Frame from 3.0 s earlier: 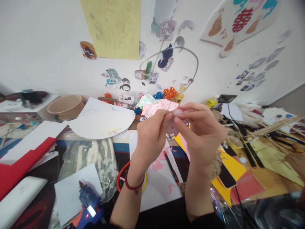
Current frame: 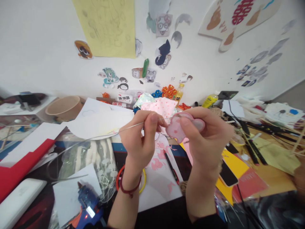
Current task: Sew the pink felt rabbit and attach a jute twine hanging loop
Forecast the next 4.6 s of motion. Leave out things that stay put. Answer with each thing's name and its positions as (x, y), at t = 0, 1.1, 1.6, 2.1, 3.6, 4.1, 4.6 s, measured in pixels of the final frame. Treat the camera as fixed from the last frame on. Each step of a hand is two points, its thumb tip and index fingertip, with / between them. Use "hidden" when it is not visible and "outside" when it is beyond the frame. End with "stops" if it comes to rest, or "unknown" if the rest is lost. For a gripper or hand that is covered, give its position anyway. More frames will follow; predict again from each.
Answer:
pink felt rabbit: (183, 125) (188, 122) (191, 122) (194, 123) (199, 125) (197, 127) (201, 126)
needle with white thread: (141, 123) (156, 133) (168, 128) (174, 129) (181, 126) (180, 125) (183, 128)
left hand: (154, 114)/(164, 125) (172, 124)/(176, 118) (177, 125)/(179, 123) (180, 130)/(190, 127) (181, 131)/(182, 129) (179, 130)/(180, 129) (182, 135)/(183, 133)
right hand: (181, 118)/(182, 119) (186, 115)/(186, 118) (186, 116)/(186, 120) (187, 117)/(188, 121) (188, 118)/(189, 121) (185, 119)/(186, 121) (191, 120)/(189, 123)

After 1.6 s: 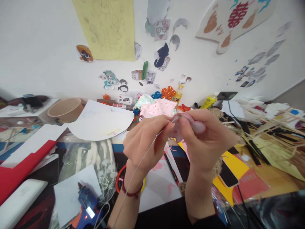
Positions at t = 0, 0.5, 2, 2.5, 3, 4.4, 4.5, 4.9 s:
pink felt rabbit: (187, 122) (189, 122) (193, 124) (192, 126) (195, 126) (199, 128) (199, 128) (196, 129)
needle with white thread: (164, 128) (170, 129) (176, 126) (176, 124) (178, 128) (180, 129) (181, 129) (179, 128)
left hand: (173, 125)/(174, 122) (175, 129)/(184, 127) (176, 130)/(177, 129) (175, 129)/(175, 128) (177, 134)/(178, 132) (182, 136)/(183, 134) (181, 135)/(183, 135) (176, 134)/(178, 135)
right hand: (182, 116)/(181, 120) (183, 117)/(183, 120) (184, 118)/(184, 120) (181, 119)/(181, 121) (186, 120)/(183, 123) (186, 121)/(187, 125) (187, 122)/(187, 125) (185, 123)/(183, 124)

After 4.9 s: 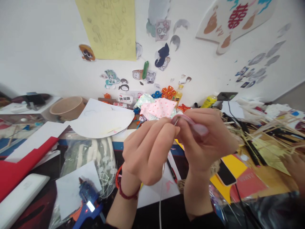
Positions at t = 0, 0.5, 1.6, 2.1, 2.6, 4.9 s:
pink felt rabbit: (192, 124) (192, 124) (192, 124) (186, 140) (194, 128) (196, 128)
needle with white thread: (175, 123) (174, 125) (178, 130) (150, 134) (177, 130) hidden
left hand: (173, 129)/(175, 130) (176, 130)/(175, 127) (177, 138)/(175, 136) (148, 127)/(156, 135) (170, 137)/(179, 133) unknown
right hand: (182, 119)/(179, 119) (181, 118)/(181, 121) (184, 122)/(187, 122) (183, 138)/(180, 150) (188, 121)/(187, 123) (188, 123)/(192, 121)

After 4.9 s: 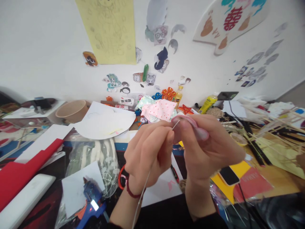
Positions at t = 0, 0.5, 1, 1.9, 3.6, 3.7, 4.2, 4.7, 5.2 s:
pink felt rabbit: (191, 125) (191, 125) (193, 125) (195, 127) (193, 127) (193, 127) (196, 128) stops
needle with white thread: hidden (175, 127) (176, 127) (179, 128) (177, 129) (177, 129) (179, 130) (181, 131) (183, 132)
right hand: (184, 121)/(186, 118) (180, 123)/(183, 119) (182, 121)/(184, 122) (183, 123)/(187, 122) (183, 121)/(184, 120) (183, 121)/(183, 120) (182, 122)/(183, 123) stops

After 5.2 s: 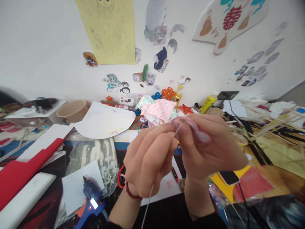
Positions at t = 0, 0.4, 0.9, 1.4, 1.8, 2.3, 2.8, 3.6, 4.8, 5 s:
pink felt rabbit: (193, 126) (194, 126) (189, 127) (179, 128) (176, 130) (175, 131) (179, 133) (178, 132) (186, 152) (187, 152)
needle with white thread: (178, 130) (178, 129) (175, 126) (164, 135) (163, 135) (164, 136) (165, 138) (166, 138) (170, 152) (170, 153)
left hand: (178, 141)/(186, 137) (176, 138)/(181, 135) (175, 133)/(177, 134) (166, 135)/(168, 140) (160, 133)/(166, 132) (159, 136)/(165, 134) (156, 138)/(165, 136) (161, 138)/(167, 135) (163, 149)/(171, 149) (162, 151)/(172, 152)
right hand: (184, 119)/(180, 122) (183, 119)/(178, 121) (181, 120)/(181, 120) (177, 128)/(177, 130) (177, 131)/(174, 134) (176, 130)/(177, 133) (180, 139)/(177, 138) (177, 132)/(175, 134) (183, 143)/(180, 150) (184, 144)/(180, 149)

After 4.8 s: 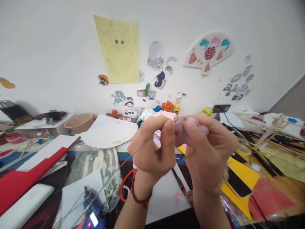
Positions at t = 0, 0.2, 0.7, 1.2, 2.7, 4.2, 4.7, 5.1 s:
pink felt rabbit: (187, 126) (187, 126) (188, 127) (189, 126) (195, 127) (199, 131) (202, 132) (202, 132)
needle with white thread: (175, 123) (176, 124) (177, 124) (178, 125) (181, 128) (184, 130) (186, 132) (186, 132)
left hand: (171, 123)/(176, 121) (170, 124)/(177, 122) (171, 126)/(180, 124) (174, 129)/(181, 132) (178, 129)/(189, 136) (183, 133)/(190, 136) (184, 135)/(194, 141) (183, 134)/(197, 139)
right hand: (184, 121)/(183, 125) (184, 121)/(182, 124) (185, 122)/(183, 125) (184, 122)/(181, 125) (186, 123)/(187, 123) (187, 128)/(187, 127) (189, 128)/(189, 127) (190, 128)/(189, 127)

